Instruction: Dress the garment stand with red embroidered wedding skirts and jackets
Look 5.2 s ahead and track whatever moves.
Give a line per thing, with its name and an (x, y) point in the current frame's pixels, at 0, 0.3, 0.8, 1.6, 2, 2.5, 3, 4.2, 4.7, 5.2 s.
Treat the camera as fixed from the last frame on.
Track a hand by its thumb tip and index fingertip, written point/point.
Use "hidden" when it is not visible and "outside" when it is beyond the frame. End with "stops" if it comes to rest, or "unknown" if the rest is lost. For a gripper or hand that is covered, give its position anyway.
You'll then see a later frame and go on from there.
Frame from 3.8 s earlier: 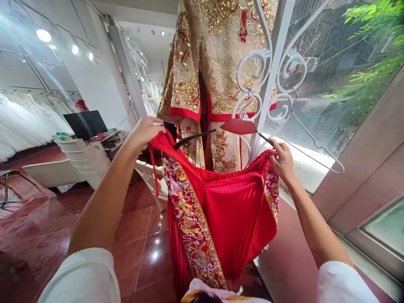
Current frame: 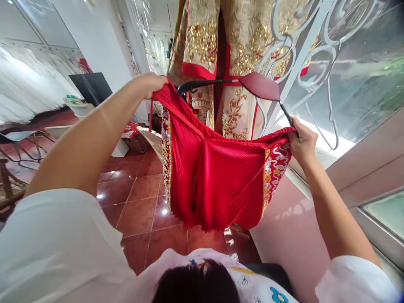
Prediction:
red embroidered pleated skirt: (216, 177) (216, 172) (218, 178) (230, 178) (233, 178) (241, 183) (254, 173) (235, 168) (238, 174) (232, 167)
left hand: (172, 79)/(167, 87) (187, 60)/(181, 64) (214, 88)/(203, 95) (224, 97)/(214, 103) (225, 99)/(215, 106) (226, 102)/(216, 111) (227, 102)/(216, 108) unknown
right hand: (289, 131)/(284, 120) (289, 133)/(284, 119) (282, 132)/(277, 122) (316, 134)/(306, 129) (342, 135)/(329, 134) (356, 135)/(356, 143) unknown

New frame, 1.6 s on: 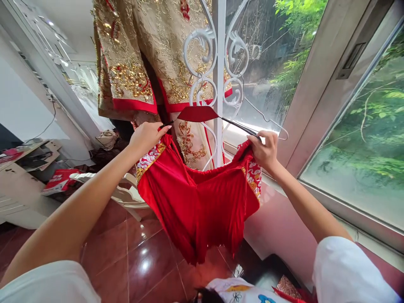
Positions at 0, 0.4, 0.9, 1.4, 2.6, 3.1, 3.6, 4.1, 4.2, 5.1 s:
red embroidered pleated skirt: (201, 202) (202, 202) (213, 202) (221, 186) (203, 189) (207, 193) (199, 189) (200, 191) (199, 189) (206, 185)
left hand: (169, 126)/(163, 132) (171, 128)/(165, 135) (173, 130)/(167, 139) (174, 130)/(166, 136) unknown
right hand: (252, 139)/(244, 137) (266, 138)/(258, 139) (275, 133)/(277, 139) unknown

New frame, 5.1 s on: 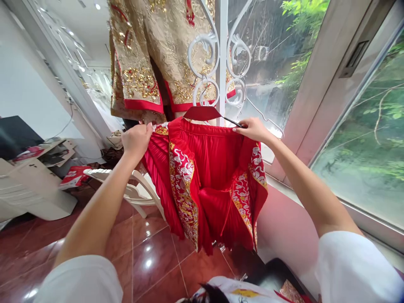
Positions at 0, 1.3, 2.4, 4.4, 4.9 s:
left hand: (150, 126)/(149, 136) (206, 112)/(193, 116) (205, 114)/(193, 117) (170, 121)/(164, 135) (174, 122)/(178, 125)
right hand: (236, 129)/(241, 133) (253, 116)/(250, 120) (220, 107)/(226, 122) (233, 117)/(234, 128) (231, 115)/(231, 121)

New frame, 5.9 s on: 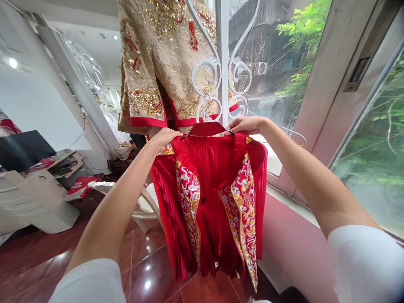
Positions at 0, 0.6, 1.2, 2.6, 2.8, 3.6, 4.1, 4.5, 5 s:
red embroidered pleated skirt: (211, 198) (211, 196) (209, 195) (206, 191) (206, 192) (209, 193) (213, 193) (207, 189) (205, 188)
dark red and black hanger: (207, 130) (207, 129) (199, 127) (199, 127) (208, 129) stops
left hand: (185, 136)/(182, 137) (185, 132)/(185, 134) (225, 131)/(226, 126) (227, 124)/(231, 127) (221, 114)/(228, 112) (174, 129)/(169, 141) (181, 142)/(178, 139) (186, 186)/(182, 170) (182, 183)/(177, 172)
right hand: (228, 136)/(228, 135) (224, 128)/(227, 128) (226, 128)/(227, 130) (238, 138)/(237, 139) (237, 137)/(235, 142) (229, 132)/(226, 133) (227, 134)/(234, 140) (232, 150)/(237, 130) (222, 183)/(220, 185)

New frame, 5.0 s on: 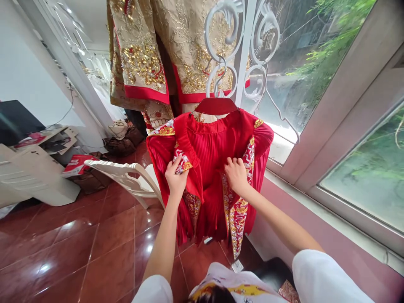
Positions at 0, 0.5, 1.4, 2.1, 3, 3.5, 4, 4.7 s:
red embroidered pleated skirt: (210, 173) (212, 170) (209, 168) (208, 165) (210, 162) (213, 164) stops
left hand: (186, 167)/(181, 154) (198, 177)/(202, 159) (200, 184)/(205, 166) (210, 203)/(198, 192) (212, 222)/(209, 215) (212, 225)/(209, 222) (209, 224)/(206, 229) (204, 205)/(203, 212)
right hand: (228, 168)/(225, 170) (222, 193)/(218, 194) (208, 178)/(207, 169) (219, 168)/(221, 167) (221, 183)/(217, 175) (209, 222)/(210, 228) (209, 223)/(210, 226) (210, 200)/(212, 204)

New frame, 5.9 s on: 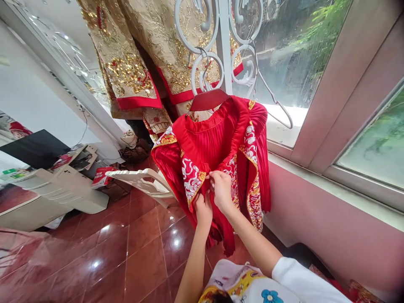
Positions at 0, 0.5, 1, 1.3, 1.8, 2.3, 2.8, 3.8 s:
left hand: (208, 190)/(211, 189) (217, 177)/(217, 171) (207, 165)/(205, 163) (210, 173)/(214, 174) (211, 164)/(206, 173) (216, 159)/(214, 166) (208, 169)/(212, 169) (238, 224)/(246, 221)
right hand: (210, 174)/(208, 180) (221, 173)/(219, 175) (218, 174)/(222, 177) (226, 178)/(232, 185) (229, 186)/(237, 194) (233, 188)/(240, 196) (235, 189)/(245, 196) (222, 187)/(222, 192)

